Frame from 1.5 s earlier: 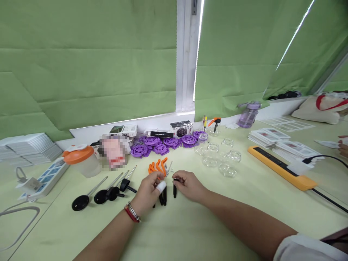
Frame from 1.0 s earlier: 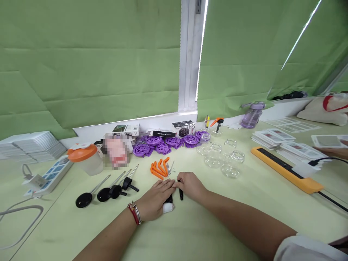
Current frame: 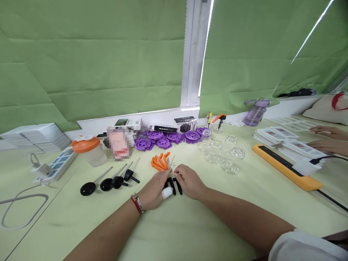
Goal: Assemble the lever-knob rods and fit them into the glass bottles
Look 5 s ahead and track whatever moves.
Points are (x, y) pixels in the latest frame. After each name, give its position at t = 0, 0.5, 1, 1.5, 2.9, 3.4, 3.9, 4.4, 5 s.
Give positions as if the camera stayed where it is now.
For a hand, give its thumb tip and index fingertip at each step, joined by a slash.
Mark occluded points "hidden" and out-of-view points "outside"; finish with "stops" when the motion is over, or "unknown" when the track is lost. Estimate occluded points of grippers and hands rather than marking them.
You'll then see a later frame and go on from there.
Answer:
black knob with metal rod: (129, 174) (129, 174) (129, 174) (129, 174) (130, 171) (132, 172) (155, 181) (157, 184) (153, 182)
black plastic spout: (179, 186) hidden hidden hidden (194, 157) stops
bunch of black plastic spouts: (170, 186) (160, 189) (179, 186) (182, 155) (186, 156) stops
left hand: (170, 189)/(174, 171) (156, 171)/(159, 161) (157, 172)/(160, 162) (157, 172)/(161, 163) (134, 174)/(132, 171) (130, 180)/(137, 169) (149, 189)/(163, 182) (161, 191)/(165, 192) (158, 185)/(161, 179)
right hand: (177, 174)/(174, 176) (162, 207)/(154, 188) (183, 202)/(175, 184) (183, 164)/(179, 156) (179, 174)/(174, 171) (179, 173)/(174, 169) (179, 169)/(175, 167) (171, 159)/(170, 161) (165, 160)/(168, 161)

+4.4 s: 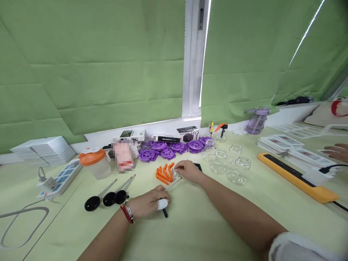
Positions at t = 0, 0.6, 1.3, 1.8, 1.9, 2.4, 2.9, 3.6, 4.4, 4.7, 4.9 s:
black knob with metal rod: (164, 197) (160, 196) (165, 188) (167, 183) (167, 184) (167, 185) (170, 185) (172, 188) stops
orange lever: (170, 168) (166, 170) (192, 173) (191, 174) (190, 174) (189, 176) (185, 180) (182, 183) (180, 185) stops
left hand: (168, 206)/(172, 207) (164, 199)/(167, 192) (170, 194)/(170, 185) (168, 188)/(168, 181) (168, 189)/(169, 182) (168, 190)/(170, 183) (173, 192)/(173, 183) (176, 193)/(177, 184) (176, 195)/(177, 184) stops
right hand: (176, 170)/(175, 172) (170, 171)/(173, 173) (193, 173)/(194, 177) (191, 177)/(193, 179) (191, 177)/(191, 179) (191, 179)/(189, 181) (187, 182)/(187, 184) (185, 184)/(186, 187) (184, 186)/(185, 189) stops

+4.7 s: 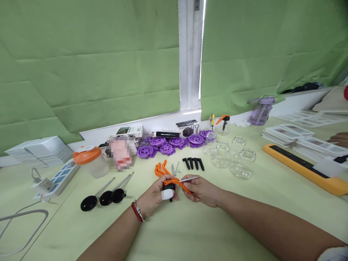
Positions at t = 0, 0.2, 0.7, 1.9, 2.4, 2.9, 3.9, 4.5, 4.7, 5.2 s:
small metal spring: hidden hidden (173, 170) (173, 170) (173, 170) (175, 155) (166, 170) (165, 171) (165, 173) (165, 175)
left hand: (175, 193)/(176, 181) (175, 194)/(176, 180) (173, 191)/(175, 179) (164, 178)/(173, 177) (164, 178)/(172, 178) (165, 179)/(174, 177) (168, 181)/(173, 180) stops
right hand: (183, 183)/(185, 185) (184, 184)/(185, 185) (182, 186)/(183, 186) (176, 167)/(178, 169) (177, 165)/(177, 167) (178, 157)/(172, 147) (167, 178)/(162, 167) (166, 178)/(159, 170) (167, 179)/(158, 174) (168, 179)/(159, 176)

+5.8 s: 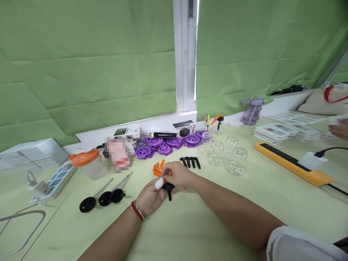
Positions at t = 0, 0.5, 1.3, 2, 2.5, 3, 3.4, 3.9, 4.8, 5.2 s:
black knob with metal rod: (169, 187) (169, 187) (168, 183) (171, 191) (167, 185) (160, 178) (151, 173) stops
orange lever: (173, 184) (173, 184) (170, 181) (172, 178) (173, 176) (164, 169) (154, 163) (156, 165) stops
black plastic spout: (198, 162) (198, 162) (198, 162) (198, 162) (190, 166) (181, 171) (173, 174) (170, 177) stops
left hand: (166, 178)/(171, 178) (166, 178)/(171, 178) (164, 176)/(170, 176) (174, 189)/(176, 192) (168, 180)/(172, 180) (162, 174)/(166, 173) (151, 168)/(155, 167) (154, 170)/(157, 168) (160, 176)/(158, 170) (161, 179)/(159, 169)
right hand: (166, 178)/(163, 178) (167, 178)/(163, 180) (168, 189)/(166, 184) (174, 194)/(168, 192) unknown

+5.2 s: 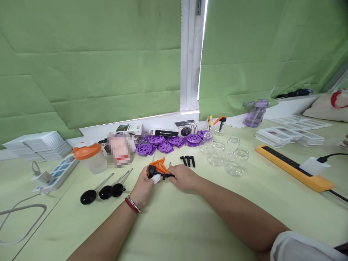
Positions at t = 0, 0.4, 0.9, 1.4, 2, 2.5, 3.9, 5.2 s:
black knob with metal rod: (152, 170) (153, 171) (152, 172) (150, 167) (150, 166) (151, 165) (154, 169) (161, 174)
orange lever: (157, 164) (156, 165) (156, 164) (153, 162) (147, 165) (151, 173) (154, 164) (160, 165)
black plastic spout: (169, 175) (168, 175) (168, 176) (165, 175) (164, 182) (165, 183) (167, 187) (169, 192)
left hand: (161, 176)/(159, 166) (162, 177)/(160, 167) (162, 177)/(160, 168) (159, 173)/(150, 161) (166, 185)/(147, 156) (167, 186)/(152, 157) (167, 188)/(161, 162) (169, 197)/(167, 164)
right hand: (171, 178)/(171, 179) (171, 178)/(173, 180) (170, 178)/(171, 180) (170, 179)/(159, 180) (160, 181)/(156, 174) (161, 180)/(158, 174) (162, 182)/(162, 173) (163, 188)/(158, 161)

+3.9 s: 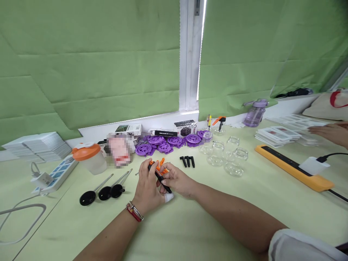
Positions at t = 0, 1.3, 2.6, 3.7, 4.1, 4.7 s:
black knob with metal rod: (153, 170) (160, 174) (162, 173) (162, 175) (162, 175) (158, 175)
orange lever: (153, 165) (159, 165) (160, 164) (163, 168) stops
left hand: (166, 188)/(160, 163) (168, 197)/(166, 164) (173, 202)/(165, 164) (177, 205)/(166, 164) (174, 201)/(166, 164) (171, 196)/(159, 161)
right hand: (161, 182)/(161, 173) (162, 189)/(157, 162) (162, 187)/(159, 165) (162, 186)/(159, 166) (162, 185)/(158, 167) (168, 166)/(166, 159)

